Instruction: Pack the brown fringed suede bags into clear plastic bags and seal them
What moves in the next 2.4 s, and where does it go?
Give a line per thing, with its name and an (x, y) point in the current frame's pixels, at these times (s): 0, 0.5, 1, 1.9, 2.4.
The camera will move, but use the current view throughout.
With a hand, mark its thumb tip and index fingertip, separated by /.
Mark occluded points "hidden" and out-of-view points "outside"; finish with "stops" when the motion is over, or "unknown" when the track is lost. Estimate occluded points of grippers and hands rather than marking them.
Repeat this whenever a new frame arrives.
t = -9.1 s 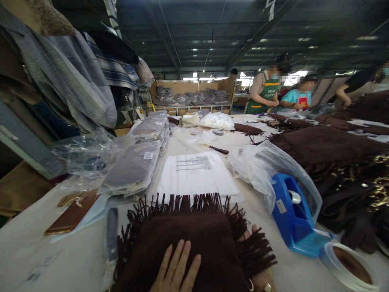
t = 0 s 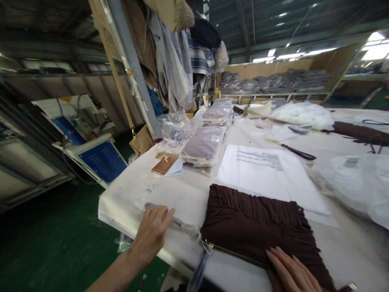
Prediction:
brown fringed suede bag: (258, 231) hidden hidden (253, 223) (255, 227)
dark strap in narrow plastic sleeve: (167, 217) (159, 215) stops
folded strap in small plastic pouch: (198, 274) (200, 279) (199, 281) (192, 261) (191, 256)
left hand: (163, 223)/(175, 218) (205, 253)/(206, 254) (201, 258)/(210, 250) (204, 237)/(208, 244) (184, 222)/(189, 230)

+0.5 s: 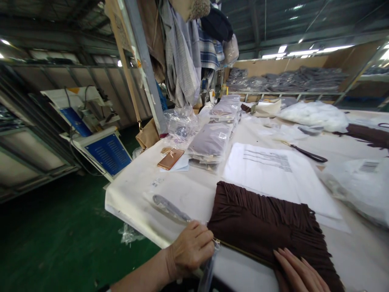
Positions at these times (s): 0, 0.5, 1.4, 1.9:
folded strap in small plastic pouch: (207, 274) (205, 276) (200, 257) (199, 251)
left hand: (212, 250)/(213, 250) (207, 254)/(217, 247) (213, 234)/(216, 241) (192, 218)/(197, 225)

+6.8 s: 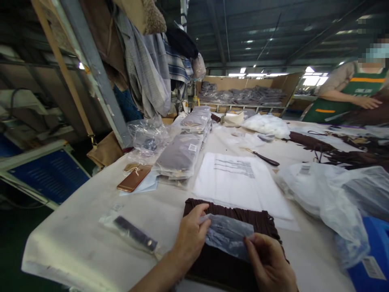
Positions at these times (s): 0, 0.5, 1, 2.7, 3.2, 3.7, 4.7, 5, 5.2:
dark strap in narrow plastic sleeve: (134, 233) (134, 233) (140, 236) hidden hidden (238, 244) stops
folded strap in small plastic pouch: (227, 235) (240, 236) (236, 230) (205, 241) (212, 236) (224, 228) stops
left hand: (207, 220)/(209, 209) (206, 228)/(211, 221) (138, 226)/(118, 219) unknown

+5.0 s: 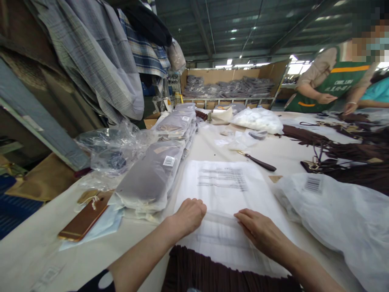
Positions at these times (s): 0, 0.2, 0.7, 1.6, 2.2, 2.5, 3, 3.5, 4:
clear plastic bag with printed text: (222, 203) (223, 205) (224, 206) (230, 196) (230, 208) (232, 209) (233, 205) (233, 202) (233, 199)
left hand: (199, 212)/(200, 217) (218, 237)/(215, 219) (223, 216)/(217, 226) (184, 210)/(188, 213) (177, 214)/(181, 209) (183, 214)/(178, 213) (186, 209)/(180, 210) (186, 213)/(186, 215) (183, 215)/(183, 217)
right hand: (241, 221)/(234, 225) (240, 223)/(240, 227) (236, 219)/(244, 231) (288, 237)/(277, 237) (299, 250)/(299, 243) (299, 254)/(306, 251) (307, 258)/(308, 251) (303, 256)/(306, 255) (303, 252)/(303, 251)

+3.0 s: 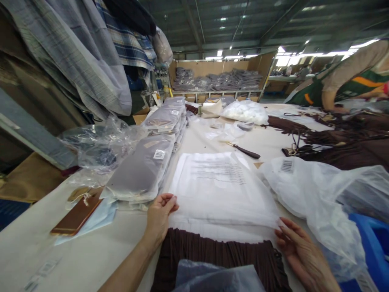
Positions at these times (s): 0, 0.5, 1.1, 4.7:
brown fringed suede bag: (219, 266) (219, 266) (219, 266) (216, 282)
dark strap in narrow plastic sleeve: (222, 282) (222, 282) (222, 282) outside
folded strap in small plastic pouch: (198, 271) (198, 271) (198, 271) outside
clear plastic bag with printed text: (219, 188) (218, 186) (218, 185) (221, 234)
left hand: (178, 196)/(172, 197) (178, 200)/(178, 201) (175, 201)/(176, 203) (155, 279)/(160, 262)
right hand: (278, 224)/(281, 220) (277, 224)/(280, 224) (277, 221)/(278, 221) outside

